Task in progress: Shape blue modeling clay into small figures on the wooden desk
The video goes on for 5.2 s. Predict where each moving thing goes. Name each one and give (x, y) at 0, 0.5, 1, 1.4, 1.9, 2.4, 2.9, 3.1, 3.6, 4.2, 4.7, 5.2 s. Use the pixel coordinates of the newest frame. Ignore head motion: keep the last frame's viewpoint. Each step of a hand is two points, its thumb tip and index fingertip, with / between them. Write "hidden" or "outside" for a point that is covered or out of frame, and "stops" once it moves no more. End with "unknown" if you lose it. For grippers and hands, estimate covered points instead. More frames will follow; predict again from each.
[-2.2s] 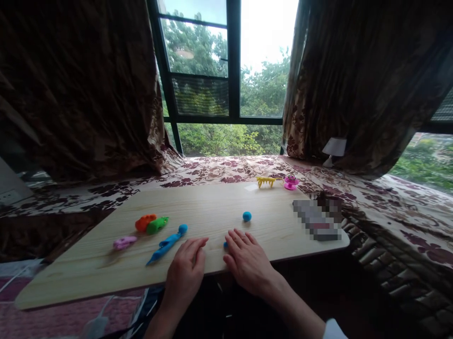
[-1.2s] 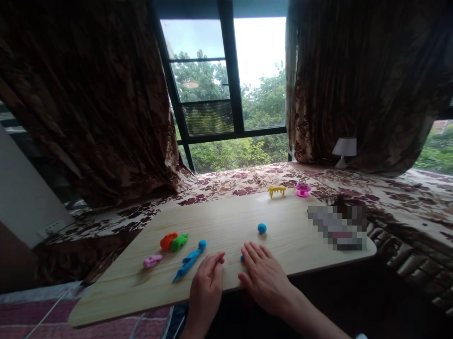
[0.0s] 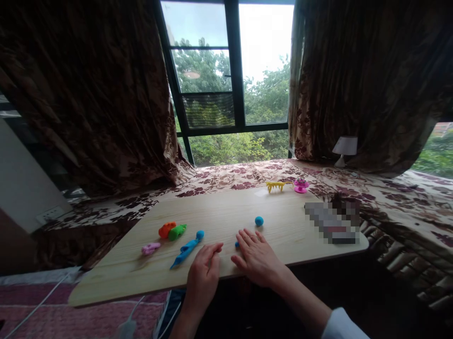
blue clay rod: (237, 246) (246, 250) (248, 247) (248, 252) (250, 250) (250, 247) (243, 256) (242, 249) (238, 255) (247, 249) (244, 241) (237, 234)
left hand: (218, 253)/(225, 245) (239, 258)/(244, 246) (241, 253)/(246, 248) (242, 254)/(247, 251) (240, 254)/(245, 252) (242, 252)/(246, 252) (230, 254)/(233, 246) (225, 255)/(226, 244) (214, 259)/(218, 246) (237, 254)/(241, 248) (236, 244)/(239, 240) (201, 228)/(200, 234)
right hand: (234, 263)/(238, 239) (262, 255)/(246, 235) (267, 251)/(255, 244) (262, 256)/(253, 243) (259, 262)/(254, 244) (261, 259)/(255, 243) (246, 275)/(243, 249) (243, 268)/(243, 243) (243, 276)/(239, 249) (262, 250)/(252, 240) (253, 241)/(246, 239) (247, 234)/(242, 232)

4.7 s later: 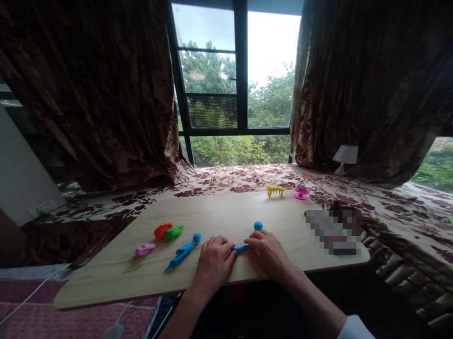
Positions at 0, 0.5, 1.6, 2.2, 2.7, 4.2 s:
blue clay rod: (242, 248) (236, 240) (229, 242) stops
irregular blue clay strip: (180, 254) hidden (234, 248) (204, 234) (204, 234) (216, 229)
rounded blue clay piece: (197, 237) (196, 240) (224, 231) (203, 245) hidden (206, 241)
left hand: (234, 251)/(237, 247) (198, 232)/(197, 238) (221, 229)/(221, 224) (204, 247)/(204, 240) (219, 244)/(230, 228) (207, 239)/(212, 234)
right hand: (251, 249)/(244, 245) (246, 241)/(240, 239) (238, 242)/(234, 229) (219, 225)/(212, 218) (214, 265)/(218, 230) (219, 223)/(218, 221)

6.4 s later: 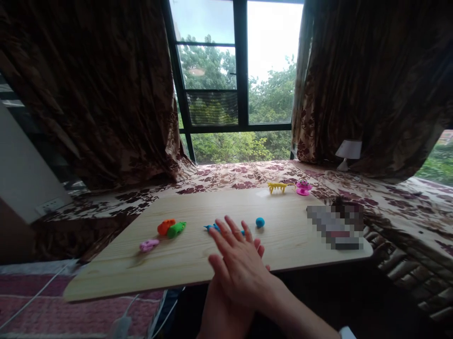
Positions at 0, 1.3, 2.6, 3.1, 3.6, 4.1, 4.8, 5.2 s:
rounded blue clay piece: hidden (244, 261) (261, 260) stops
left hand: (224, 247)/(238, 230) (223, 256)/(234, 246) (241, 280)/(232, 250) (241, 280)/(231, 250) (241, 280)/(231, 250) (259, 267)/(258, 243) (262, 259)/(265, 255) (260, 263)/(262, 245)
right hand: (213, 268)/(211, 237) (245, 268)/(235, 253) (268, 292)/(261, 259) (265, 292)/(260, 258) (263, 288)/(261, 251) (265, 275)/(261, 246) (276, 277)/(266, 251) (278, 284)/(266, 255)

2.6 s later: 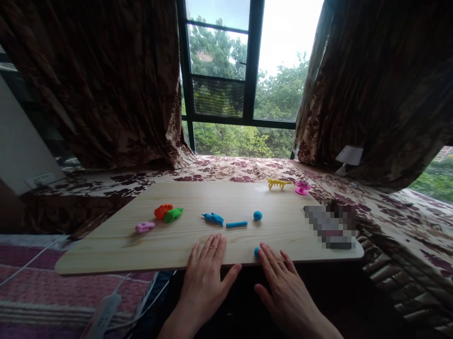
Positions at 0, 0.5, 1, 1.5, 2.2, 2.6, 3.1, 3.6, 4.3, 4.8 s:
left hand: (236, 269)/(228, 240) (235, 269)/(227, 240) (236, 269)/(228, 240) (254, 259)/(255, 235) (258, 250)/(261, 247) (256, 254)/(259, 238) (254, 251)/(256, 239) (254, 251)/(261, 239) (253, 261)/(255, 248) (251, 261)/(252, 247)
right hand: (261, 282)/(257, 251) (258, 282)/(256, 250) (257, 278)/(258, 243) (260, 266)/(258, 239) (270, 269)/(262, 243) (272, 276)/(262, 247) (270, 273)/(260, 245) (267, 276)/(259, 246) (264, 262)/(257, 241) (258, 257)/(251, 247)

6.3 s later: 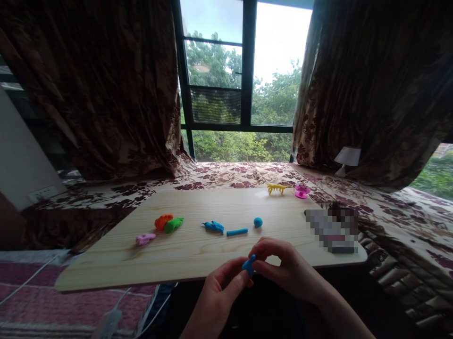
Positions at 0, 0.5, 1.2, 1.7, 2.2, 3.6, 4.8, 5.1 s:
rounded blue clay piece: (248, 266) (251, 252) (249, 251) (247, 251) (249, 250) (234, 250) (234, 253) (235, 249)
left hand: (249, 268)/(253, 257) (249, 260)/(255, 251) (244, 261)/(250, 248) (240, 257)/(245, 243) (246, 253)/(251, 248) (233, 255)/(237, 250) (231, 257)/(233, 246) (233, 255)/(236, 249)
right hand: (257, 264)/(251, 259) (260, 265)/(252, 248) (253, 276)/(252, 247) (250, 277)/(250, 246) (255, 269)/(254, 240) (240, 247)/(234, 239) (241, 256)/(235, 259) (247, 253)/(233, 248)

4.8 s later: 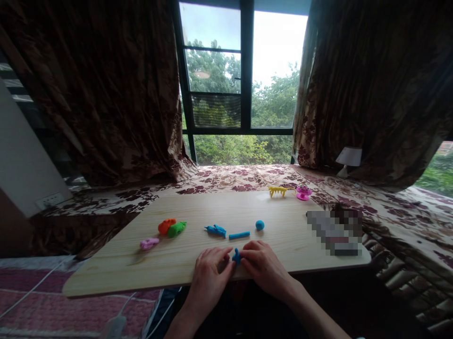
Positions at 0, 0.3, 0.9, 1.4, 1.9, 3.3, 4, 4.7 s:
rounded blue clay piece: (236, 256) (237, 252) (239, 250) (240, 249) (237, 249) (257, 253) (256, 260) (251, 252)
left hand: (233, 260)/(236, 249) (236, 258)/(238, 252) (237, 255)/(238, 252) (238, 253)/(241, 250) (241, 254)/(240, 253) (257, 257)/(261, 250) (233, 261)/(241, 251) (240, 261)/(241, 244)
right hand: (244, 259)/(238, 262) (250, 256)/(236, 250) (254, 262)/(240, 247) (253, 261)/(239, 247) (238, 247)/(236, 246) (271, 259)/(258, 248) (259, 280)/(254, 256) (253, 278)/(253, 249)

